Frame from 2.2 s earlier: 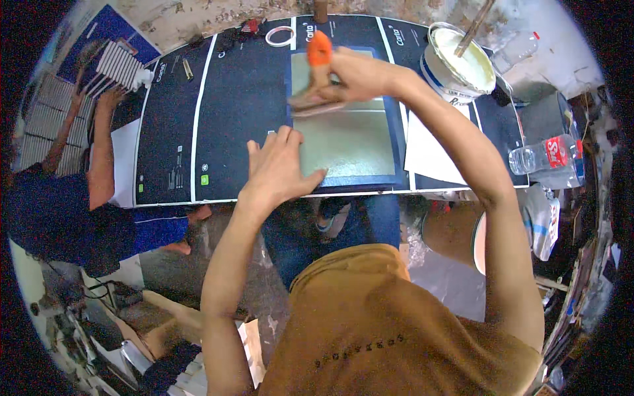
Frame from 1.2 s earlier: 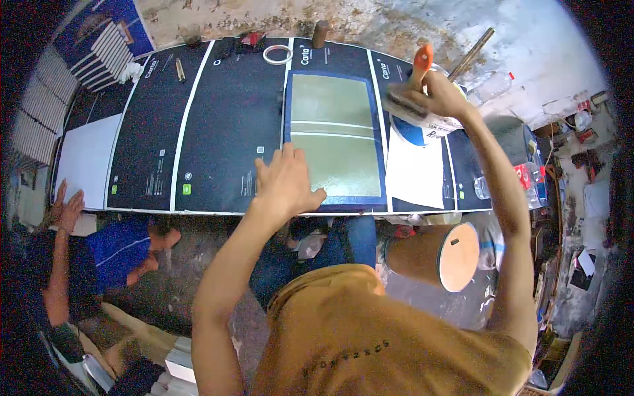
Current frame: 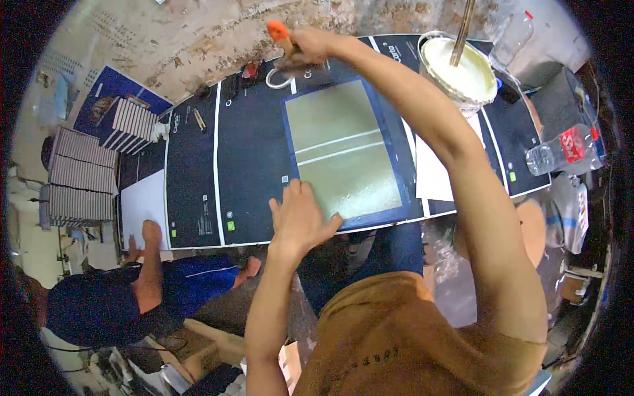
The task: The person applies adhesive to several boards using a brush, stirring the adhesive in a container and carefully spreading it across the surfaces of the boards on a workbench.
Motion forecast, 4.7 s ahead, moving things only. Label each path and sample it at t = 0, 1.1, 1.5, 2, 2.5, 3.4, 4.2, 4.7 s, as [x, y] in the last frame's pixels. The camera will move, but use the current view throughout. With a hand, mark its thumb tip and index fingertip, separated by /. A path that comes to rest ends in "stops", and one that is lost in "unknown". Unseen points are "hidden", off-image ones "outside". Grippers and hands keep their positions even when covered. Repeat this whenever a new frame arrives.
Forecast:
wide brush with orange-tipped handle: [290, 51] [490, 127] [347, 85] [500, 99] [546, 159] [572, 71] [470, 42] [453, 12]
blue-edged book cover board: [342, 153] [342, 152] [343, 152] [355, 143] [276, 170] [193, 207] stops
left hand: [336, 220]/[305, 190] [293, 150]/[282, 149] [301, 145]/[296, 152] [319, 133]/[305, 132] [246, 159]/[244, 165] [198, 267]/[193, 263] [268, 302]/[267, 297] [247, 238]/[247, 221]
right hand: [288, 66]/[292, 59] [484, 144]/[473, 134] [335, 89]/[353, 90] [498, 93]/[501, 87] [527, 126]/[526, 116] [579, 80]/[579, 72] [468, 24]/[478, 34] [428, 1]/[445, 3]

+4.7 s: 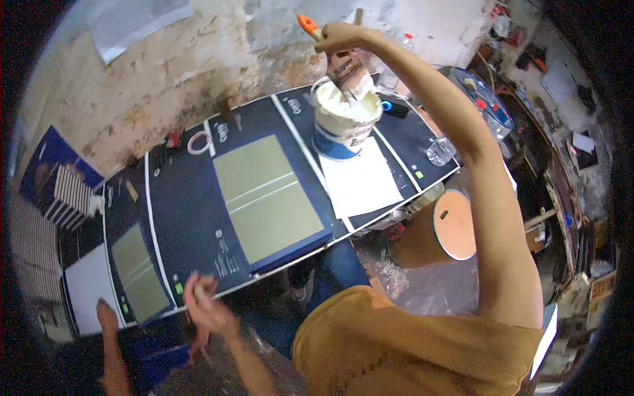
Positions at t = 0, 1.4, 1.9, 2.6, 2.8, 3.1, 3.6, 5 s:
wide brush with orange-tipped handle: [337, 57] [304, 202] [325, 192] [336, 139] [251, 159] [324, 112] [253, 127] [264, 107]
left hand: [199, 286]/[195, 272] [227, 224]/[245, 218] [225, 222]/[244, 217] [225, 221]/[244, 218] [226, 219]/[242, 217] [229, 219]/[244, 218] [229, 223]/[246, 222] [225, 223]/[245, 223]
right hand: [317, 54]/[331, 52] [300, 199]/[309, 201] [314, 193]/[323, 189] [317, 137]/[322, 134] [254, 145]/[264, 142] [307, 119]/[315, 114] [254, 115]/[252, 111] [256, 106]/[258, 106]

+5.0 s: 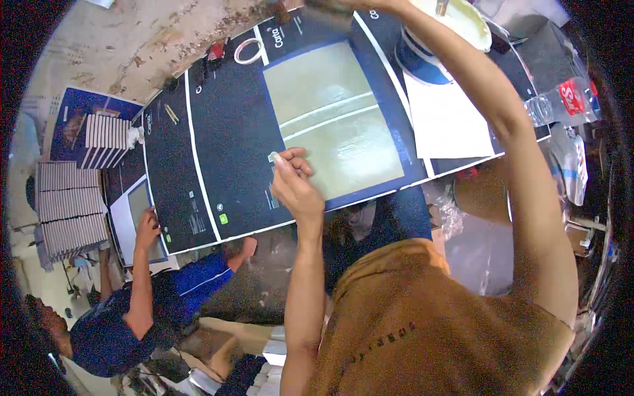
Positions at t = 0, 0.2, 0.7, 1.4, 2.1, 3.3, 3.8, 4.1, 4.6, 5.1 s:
wide brush with orange-tipped handle: [332, 6] [350, 26] [362, 39] [350, 104] [463, 147] [434, 76] [403, 72] [390, 84] [345, 8] [248, 35]
left hand: [275, 157]/[303, 153] [272, 157]/[302, 153] [272, 156]/[301, 151] [268, 158]/[298, 149] [267, 157]/[298, 147] [272, 156]/[299, 151] [277, 150]/[301, 148] [277, 155]/[301, 152] [284, 157]/[307, 155] [235, 157]/[266, 148]
right hand: [319, 5]/[322, 5] [336, 22]/[350, 20] [345, 25]/[368, 24] [330, 110]/[347, 102] [445, 142]/[455, 137] [408, 78]/[423, 81] [387, 62]/[403, 67] [376, 86]/[391, 75] [328, 2]/outside [247, 32]/[247, 26]

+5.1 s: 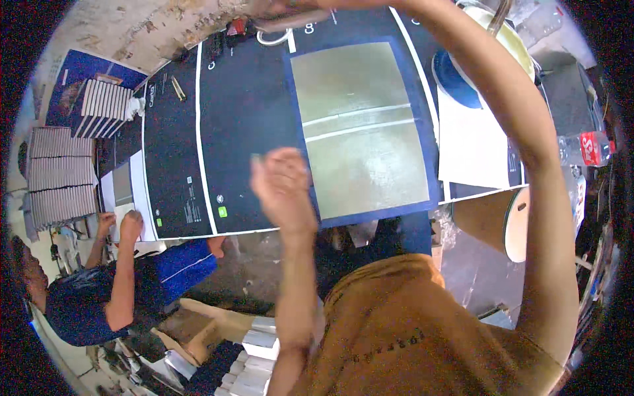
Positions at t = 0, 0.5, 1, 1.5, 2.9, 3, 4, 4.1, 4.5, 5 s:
wide brush with orange-tipped handle: [287, 14] [282, 129] [282, 236] [313, 184] [315, 256] [324, 301] [371, 209] [386, 233] [382, 160] [425, 156]
left hand: [251, 154]/[288, 148] [330, 9]/[319, 50] [341, 18]/[324, 22] [340, 25]/[323, 23] [348, 28]/[330, 19] [346, 24]/[324, 32] [354, 22]/[316, 48] [349, 19]/[309, 45] [356, 23]/[311, 51] [351, 21]/[309, 49]
right hand: [288, 10]/[288, 3] [285, 130]/[275, 121] [284, 207]/[270, 202] [313, 182]/[298, 171] [317, 252]/[306, 239] [331, 272]/[319, 261] [379, 215]/[362, 204] [383, 227]/[368, 219] [396, 164]/[375, 154] [425, 161]/[403, 149]

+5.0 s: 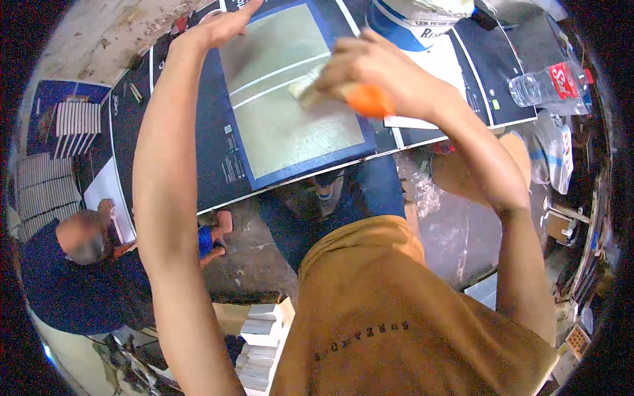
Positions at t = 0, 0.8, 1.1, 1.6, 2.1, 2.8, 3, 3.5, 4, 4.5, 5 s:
wide brush with orange-tipped handle: [337, 91] [507, 140] [296, 33] [322, 38] [240, 59] [251, 55] [345, 19] outside [241, 12] [190, 0] [211, 51]
left hand: outside/[237, 29] [247, 33]/[235, 29] [268, 146]/[239, 125] [284, 155]/[249, 131] [286, 154]/[249, 133] [283, 156]/[247, 136] [283, 155]/[247, 134] [284, 157]/[247, 133] [287, 162]/[248, 136] [289, 162]/[250, 137] [287, 157]/[248, 133]
right hand: [336, 96]/[313, 90] [465, 163]/[452, 150] [307, 34]/[302, 23] [321, 48]/[315, 37] [237, 63]/[228, 70] [233, 49]/[262, 39] [328, 9]/[356, 5] outside [240, 1]/outside [193, 20]/[196, 10] [200, 69]/[218, 65]

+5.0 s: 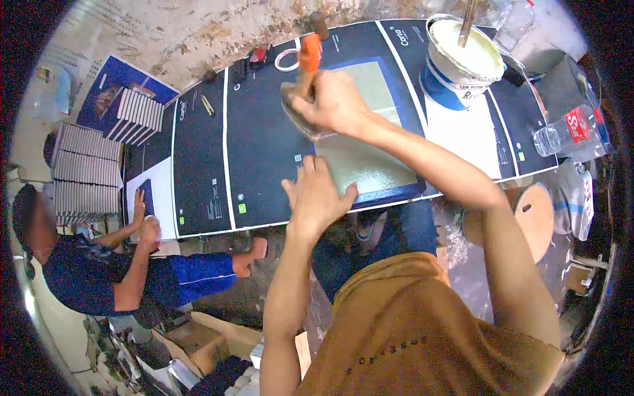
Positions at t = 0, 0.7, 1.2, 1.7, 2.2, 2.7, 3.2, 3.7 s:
wide brush with orange-tipped handle: [305, 87] [414, 102] [337, 246] [352, 230] [395, 211] [449, 217] [507, 211] [589, 131]
left hand: [352, 188]/[321, 163] [317, 104]/[305, 111] [323, 73]/[307, 92] [328, 77]/[313, 95] [326, 77]/[305, 93] [328, 79]/[307, 91] [309, 91]/[297, 92] [303, 130]/[292, 128]
right hand: [296, 100]/[308, 101] [402, 118]/[392, 105] [349, 232]/[330, 223] [360, 222]/[338, 214] [400, 209]/[380, 203] [451, 209]/[425, 208] [512, 224]/[503, 215] [575, 122]/[588, 106]

